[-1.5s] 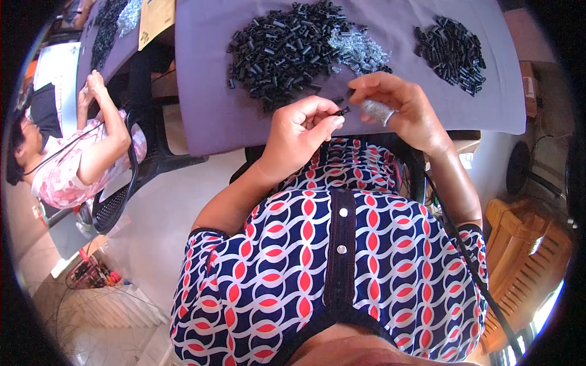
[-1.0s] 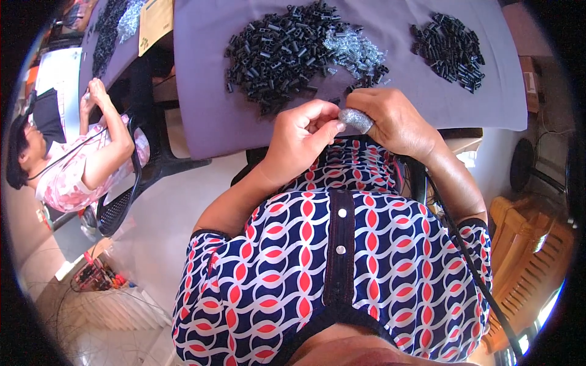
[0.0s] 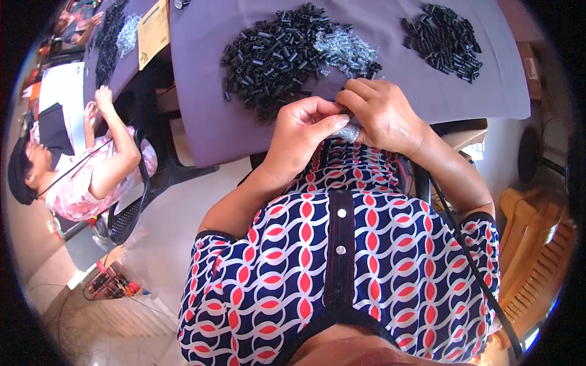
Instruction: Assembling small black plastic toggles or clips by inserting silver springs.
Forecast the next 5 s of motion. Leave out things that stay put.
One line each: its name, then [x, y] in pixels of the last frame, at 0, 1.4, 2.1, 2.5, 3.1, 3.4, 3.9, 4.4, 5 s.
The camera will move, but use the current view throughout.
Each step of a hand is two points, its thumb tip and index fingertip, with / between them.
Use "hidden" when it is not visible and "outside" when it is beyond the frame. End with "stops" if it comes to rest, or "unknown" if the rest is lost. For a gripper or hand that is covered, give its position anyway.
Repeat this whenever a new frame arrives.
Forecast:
black plastic toggle: [351, 118] [351, 121] [351, 134] [351, 136] [354, 135] [410, 70] hidden hidden hidden
left hand: [340, 116]/[344, 113] [336, 117]/[349, 120] [336, 130]/[352, 125] [336, 131]/[350, 125] [340, 130]/[351, 127] [325, 109]/[324, 95] [329, 110]/[331, 102] [323, 106]/[322, 98] [325, 106]/[326, 95]
right hand: [346, 125]/[344, 101] [341, 133]/[333, 96] [342, 149]/[327, 107] [342, 149]/[327, 110] [348, 141]/[336, 103] [412, 83]/[405, 41] [412, 89]/[398, 61] [395, 103]/[379, 81] [385, 106]/[373, 89]

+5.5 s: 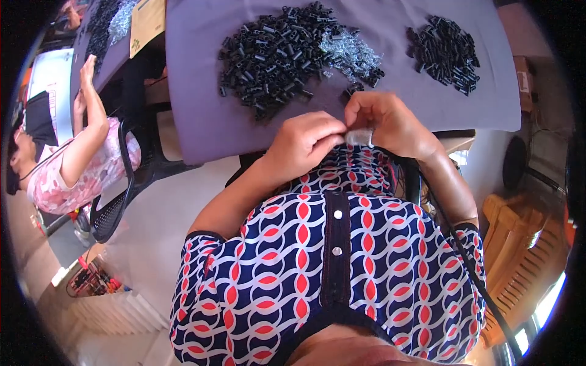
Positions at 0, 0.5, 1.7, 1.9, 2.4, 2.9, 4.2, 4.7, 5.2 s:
black plastic toggle: [343, 135] [322, 115] [316, 114] [315, 114] [317, 114] [317, 112] [344, 131] [348, 128] [349, 126]
small black plastic plunger: hidden hidden hidden hidden hidden [347, 105] [347, 125] [352, 123] hidden
left hand: [338, 140]/[342, 130] [323, 123]/[328, 114] [318, 125]/[323, 114] [318, 123]/[319, 113] [317, 123]/[321, 112] [320, 119]/[323, 110] [334, 133]/[344, 135] [343, 135]/[345, 129] [340, 137]/[347, 135]
right hand: [349, 142]/[349, 128] [370, 90]/[362, 76] [392, 100]/[385, 81] [377, 110]/[365, 88] [366, 103]/[359, 90] [357, 120]/[341, 103] [370, 132]/[346, 115] [363, 122]/[363, 112] [358, 137]/[353, 126]

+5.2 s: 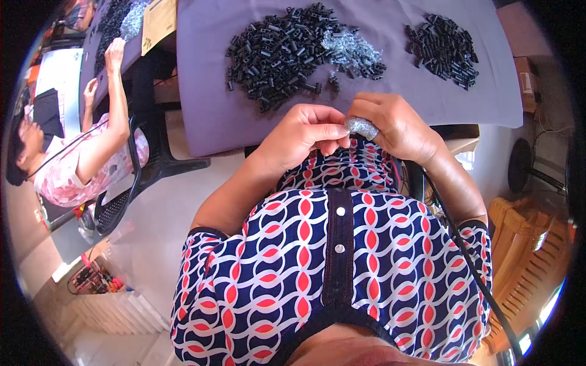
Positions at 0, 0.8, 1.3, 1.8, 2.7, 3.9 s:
black plastic toggle: [349, 115] [349, 113] [346, 116] [346, 118] [362, 103] hidden
left hand: [343, 129]/[350, 128] [344, 120]/[346, 114] [338, 110]/[353, 116] [335, 111]/[351, 116] [336, 103]/[351, 106] [330, 97]/[325, 88]
right hand: [359, 129]/[354, 119] [344, 126]/[339, 96] [338, 127]/[337, 103] [335, 132]/[332, 103] [355, 113]/[351, 79] [382, 98]/[371, 81]

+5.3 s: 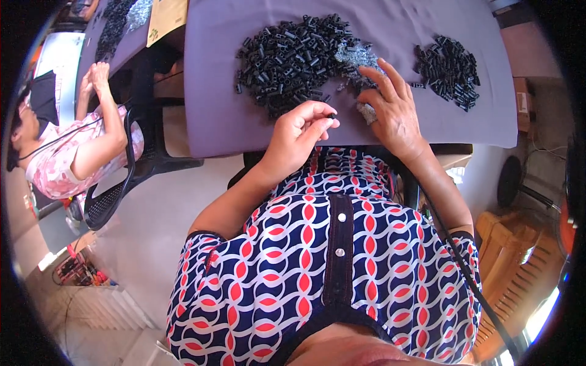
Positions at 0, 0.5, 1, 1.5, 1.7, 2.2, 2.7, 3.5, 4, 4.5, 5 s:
black plastic toggle: [331, 116] [327, 114] [331, 119] [338, 118] [340, 121] [342, 121] [349, 130] [345, 122] [345, 123] [343, 120] [315, 108]
left hand: [327, 121]/[333, 113] [325, 118]/[330, 110] [328, 120]/[334, 114] [332, 118]/[337, 112] [334, 120]/[339, 114] [335, 122]/[342, 115] [342, 133]/[348, 125] [337, 125]/[344, 115] [337, 125]/[343, 116] [335, 124]/[340, 112] [304, 110]/[312, 102]
right hand: [377, 111]/[365, 100] [387, 113]/[369, 95] [371, 123]/[363, 105] [358, 131]/[358, 120] [353, 131]/[353, 122] [354, 131]/[355, 121] [357, 139]/[355, 130] [358, 130]/[358, 120] [358, 130]/[354, 118] [359, 130]/[353, 112] [372, 113]/[361, 98]

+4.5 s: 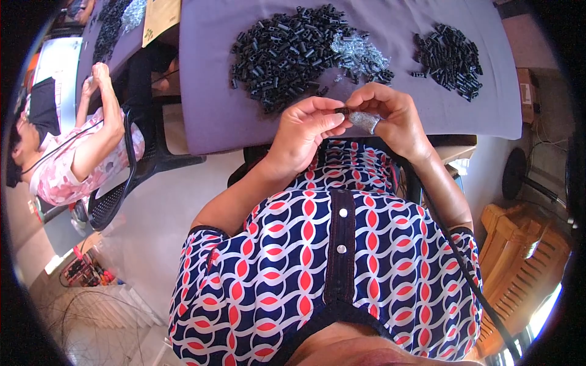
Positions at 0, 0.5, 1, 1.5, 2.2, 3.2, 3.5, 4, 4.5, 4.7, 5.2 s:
black plastic toggle: [342, 112] [312, 100] [314, 106] [332, 121] hidden [314, 111] [332, 112] [339, 114] [338, 115] [339, 116] [343, 118]
left hand: [334, 116]/[338, 104] [301, 103]/[309, 94] [301, 109]/[312, 98] [327, 124]/[331, 118] [336, 167]/[342, 163] [307, 113]/[315, 106] [323, 114]/[330, 109] [332, 116]/[337, 112] [330, 118]/[335, 112] [332, 119]/[336, 114] [335, 121]/[336, 111]
right hand: [358, 122]/[351, 103] [371, 104]/[359, 88] [348, 114]/[339, 100] [348, 130]/[347, 118] [342, 172]/[348, 152] [345, 106]/[328, 92] [354, 108]/[345, 100] [359, 107]/[350, 104] [360, 120]/[346, 107] [354, 124]/[344, 110] [353, 123]/[348, 117]

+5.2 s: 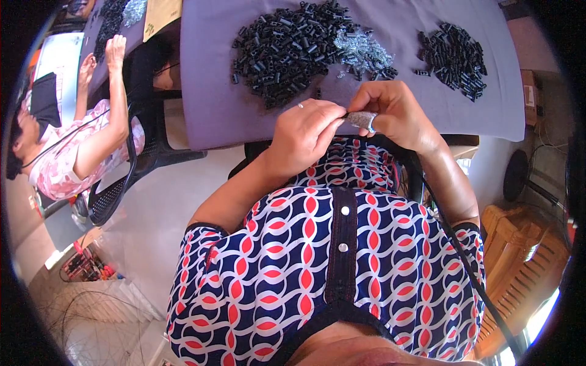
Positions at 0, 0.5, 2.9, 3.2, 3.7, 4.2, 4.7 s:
black plastic toggle: [346, 115] [345, 99] hidden hidden hidden hidden hidden
left hand: [338, 118]/[339, 108] [337, 104]/[341, 101] [304, 94]/[288, 29] [310, 85]/[293, 24] [312, 80]/[291, 22] [310, 75]/[284, 18] [306, 78]/[279, 22]
right hand: [356, 120]/[351, 114] [365, 116]/[354, 89] [395, 71]/[405, 40] [398, 68]/[408, 40] [401, 67]/[411, 41] [398, 62]/[409, 39] [399, 70]/[405, 44]

